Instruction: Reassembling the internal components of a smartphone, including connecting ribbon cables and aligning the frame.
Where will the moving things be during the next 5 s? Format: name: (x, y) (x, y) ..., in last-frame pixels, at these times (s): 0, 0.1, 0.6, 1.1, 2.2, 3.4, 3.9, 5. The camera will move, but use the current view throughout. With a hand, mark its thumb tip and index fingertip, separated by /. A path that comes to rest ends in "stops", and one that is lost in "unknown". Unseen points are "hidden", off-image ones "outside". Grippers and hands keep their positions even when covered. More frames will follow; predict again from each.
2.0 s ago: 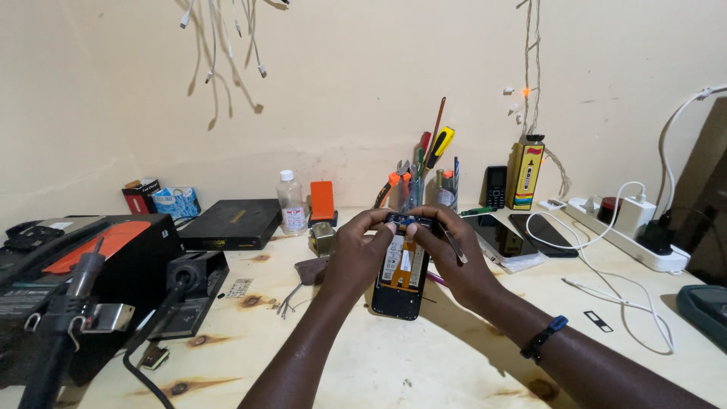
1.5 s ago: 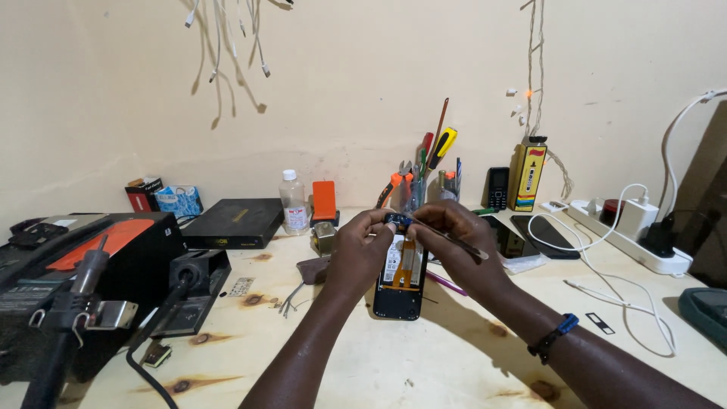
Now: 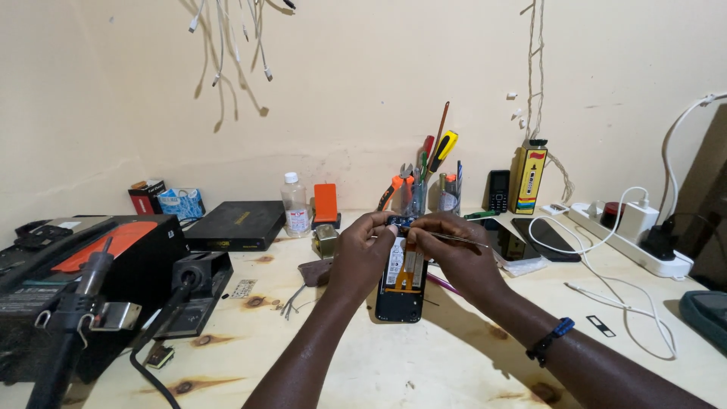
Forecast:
metal tweezers: (452, 237) (451, 237) (437, 217) (421, 216) (424, 214) (422, 217) (430, 226) (423, 227)
left hand: (391, 228)/(394, 214) (391, 229)/(394, 215) (375, 231)/(377, 213) (370, 235)/(374, 213) (372, 236)/(378, 214) (371, 227)/(377, 212) (372, 226)/(378, 212) (386, 226)/(392, 212)
right hand: (413, 234)/(409, 224) (413, 234)/(407, 224) (401, 212)/(399, 207) (388, 221)/(387, 220) (392, 220)/(392, 221) (392, 222)/(393, 222) (408, 206)/(403, 203) (388, 230)/(388, 214)

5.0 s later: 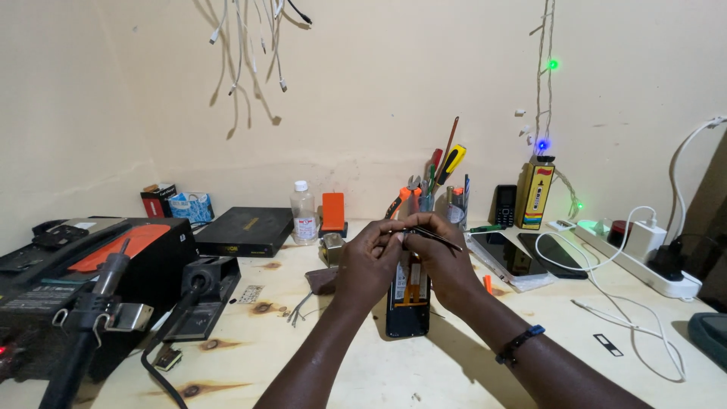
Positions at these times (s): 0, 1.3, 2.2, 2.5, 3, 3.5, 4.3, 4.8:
metal tweezers: (434, 237) (433, 237) (434, 238) (435, 240) (455, 225) (441, 225) stops
right hand: (399, 239)/(399, 224) (400, 245)/(397, 225) (402, 244)/(400, 224) (402, 241)/(395, 226) (424, 210)/(414, 199) (409, 228)/(407, 229) (410, 223)/(407, 227) (412, 222)/(409, 227)

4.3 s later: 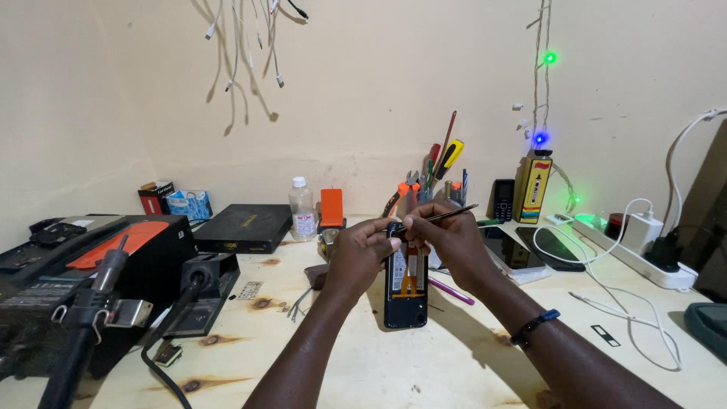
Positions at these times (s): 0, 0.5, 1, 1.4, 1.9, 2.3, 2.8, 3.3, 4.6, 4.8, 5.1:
metal tweezers: (440, 217) (443, 216) (442, 217) (435, 221) (436, 229) (430, 233) (439, 231) (449, 212) (438, 223) (435, 225) (431, 228)
right hand: (409, 218)/(406, 222) (411, 218)/(408, 223) (409, 218)/(406, 223) (401, 224)/(401, 228) (409, 210)/(400, 204) (399, 231)/(394, 216) (415, 220)/(404, 208) (420, 213)/(404, 215) (409, 230)/(402, 235) (406, 231)/(399, 235) (401, 233)/(393, 234)

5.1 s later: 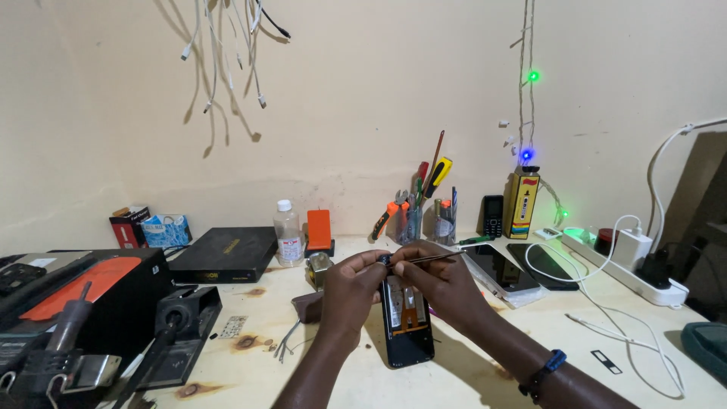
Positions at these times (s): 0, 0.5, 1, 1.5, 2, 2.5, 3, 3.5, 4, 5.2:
opened smartphone: (406, 310) (406, 309) (412, 310) (413, 307) (411, 308) (408, 305) (406, 307) (367, 266) (370, 278) (325, 266)
metal tweezers: (429, 258) (439, 274) (437, 266) (440, 266) (446, 262) (447, 258) (443, 271) (464, 254) (402, 308) (413, 344)
left hand: (384, 265)/(394, 253) (383, 266)/(392, 250) (396, 266)/(405, 251) (400, 268)/(405, 246) (398, 269)/(408, 247) (381, 262)/(394, 247) (373, 266)/(381, 254) (362, 255)/(358, 254) (367, 261)/(362, 252) (329, 243)/(343, 239)
right hand: (398, 265)/(390, 265) (412, 251)/(400, 240) (407, 266)/(396, 252) (408, 267)/(400, 250) (407, 269)/(401, 251) (415, 262)/(410, 240) (415, 264)/(408, 261) (453, 238)/(446, 238) (417, 331)/(428, 338) (409, 247)/(407, 243)

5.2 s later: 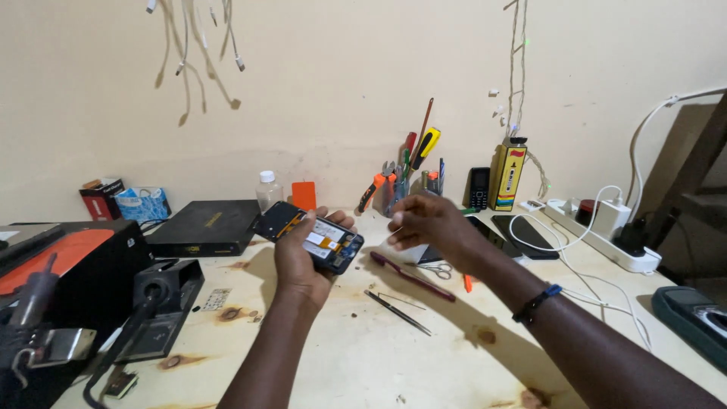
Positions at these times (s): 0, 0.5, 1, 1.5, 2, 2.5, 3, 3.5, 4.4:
opened smartphone: (309, 237) (291, 243) (297, 245) (300, 245) (307, 246) (310, 247) (321, 246) (334, 247) (325, 246)
translucent plastic sheet: (407, 250) (409, 237) (402, 223) (348, 223) stops
black phone back cover: (427, 251) (427, 251) (427, 251) (427, 251) (416, 245) (409, 262) stops
small black speaker cover piece: hidden hidden hidden (407, 219) (407, 219) (407, 219) (404, 240) (395, 217) (369, 289)
left hand: (312, 214)/(327, 210) (290, 216)/(311, 219) (301, 216)/(319, 221) (303, 216)/(317, 221) (312, 218)/(327, 224) (316, 219)/(331, 225) (317, 212)/(346, 221) (296, 211)/(349, 226) (276, 215)/(348, 223)
right hand: (394, 217)/(393, 214) (426, 240)/(428, 239) (416, 234)/(413, 226) (430, 212)/(424, 216) (426, 269)/(417, 270) (432, 241)/(419, 246) (414, 248)/(413, 246) (411, 236)/(414, 242) (388, 279)/(393, 262)

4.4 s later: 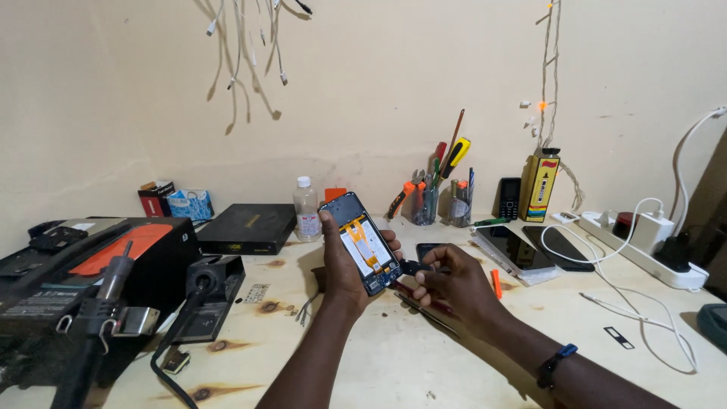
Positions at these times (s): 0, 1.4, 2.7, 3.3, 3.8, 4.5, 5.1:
opened smartphone: (360, 243) (360, 245) (364, 246) (370, 246) (406, 221) (407, 227) (405, 229)
small black speaker cover piece: (415, 268) (437, 259) (393, 277) (409, 273) (441, 248) (439, 257) (438, 257)
left hand: (318, 213)/(381, 223) (344, 213)/(390, 233) (345, 215)/(390, 231) (352, 215)/(399, 233) (417, 271)/(419, 236) (411, 261)/(414, 242) (408, 264)/(411, 245)
right hand: (418, 278)/(423, 262) (416, 277)/(421, 244) (386, 292)/(402, 258) (397, 277)/(412, 266) (430, 258)/(438, 254) (432, 255)/(431, 257) (430, 257)/(426, 259)

